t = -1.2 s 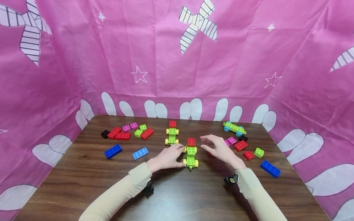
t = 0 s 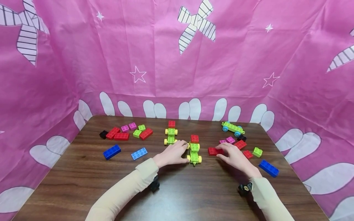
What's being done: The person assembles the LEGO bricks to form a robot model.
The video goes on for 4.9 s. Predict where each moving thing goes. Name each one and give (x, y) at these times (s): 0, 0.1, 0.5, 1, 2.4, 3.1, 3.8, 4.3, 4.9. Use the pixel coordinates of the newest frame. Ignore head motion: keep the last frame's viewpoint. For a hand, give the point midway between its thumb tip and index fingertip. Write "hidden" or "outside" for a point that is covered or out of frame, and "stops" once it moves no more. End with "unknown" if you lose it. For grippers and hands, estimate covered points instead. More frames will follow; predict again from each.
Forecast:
green wheeled LEGO base with yellow wheels and red top: (194, 150) (195, 150) (196, 148) (197, 147) (200, 139) stops
left hand: (192, 155) (193, 155) (193, 153) (195, 152) (198, 145) (191, 145) (163, 152) (149, 154) (143, 157)
right hand: (221, 154) (221, 154) (222, 155) (223, 155) (226, 160) (225, 159) (223, 159) stops

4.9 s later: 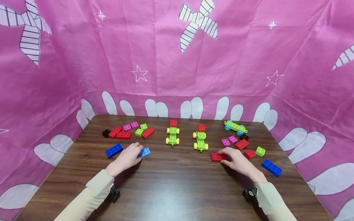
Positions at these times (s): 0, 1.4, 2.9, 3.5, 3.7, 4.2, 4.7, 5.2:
long red LEGO brick: (219, 157) (214, 159) (205, 161) (200, 159) (198, 159) (194, 159) stops
light blue LEGO plate: (144, 153) (162, 159) (182, 162) stops
left hand: (145, 156) (160, 161) (180, 164) (182, 163) stops
right hand: (224, 159) (219, 161) (211, 164) (206, 163) (203, 162) (199, 162) (197, 162) (196, 161)

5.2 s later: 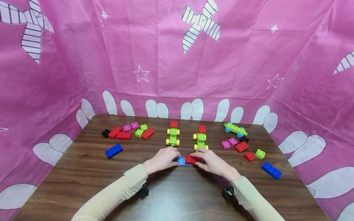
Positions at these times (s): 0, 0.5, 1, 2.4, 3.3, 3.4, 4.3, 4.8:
left hand: (183, 164) (183, 164) (182, 164) (182, 164) (182, 164) (182, 164) (159, 137) (155, 137)

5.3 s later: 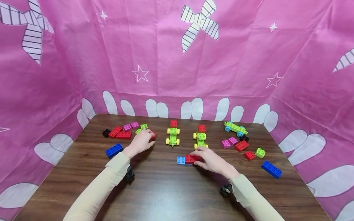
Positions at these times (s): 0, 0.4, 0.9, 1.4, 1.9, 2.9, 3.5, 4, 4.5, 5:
long red LEGO brick: (152, 136) (151, 137) (153, 139) (153, 141) (153, 144) (166, 153) (174, 156) (177, 158) stops
left hand: (157, 140) (156, 139) (156, 141) (156, 143) (156, 146) (170, 154) (177, 158) (180, 159) stops

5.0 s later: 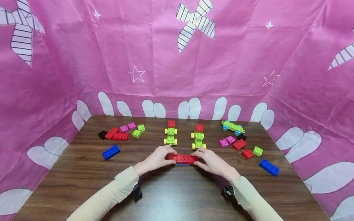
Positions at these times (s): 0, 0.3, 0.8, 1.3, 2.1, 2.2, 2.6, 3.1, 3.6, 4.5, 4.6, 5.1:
left hand: (180, 160) (180, 160) (181, 160) (182, 160) (174, 160) (174, 160) (174, 161) (176, 162) (172, 143) (172, 124) stops

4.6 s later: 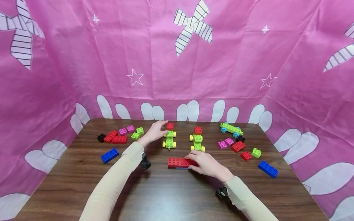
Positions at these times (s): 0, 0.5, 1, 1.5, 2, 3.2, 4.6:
green wheeled LEGO base with yellow wheels and red top: (170, 136) (170, 138) (170, 140) (172, 141) (173, 142) stops
long red LEGO brick: (190, 163) (191, 163) (190, 162) (195, 155) (199, 139) (193, 128) (192, 128)
light blue LEGO plate: (183, 168) (183, 168) (184, 169) (189, 161) (192, 144) (186, 134) (185, 134)
long red LEGO brick: (175, 163) (175, 163) (176, 164) (180, 156) (185, 138) (180, 128) (178, 128)
left hand: (171, 126) (172, 127) (171, 130) (173, 131) (175, 133) (174, 130) (178, 130)
right hand: (190, 165) (190, 165) (190, 164) (196, 157) (200, 139) (193, 130) (193, 128)

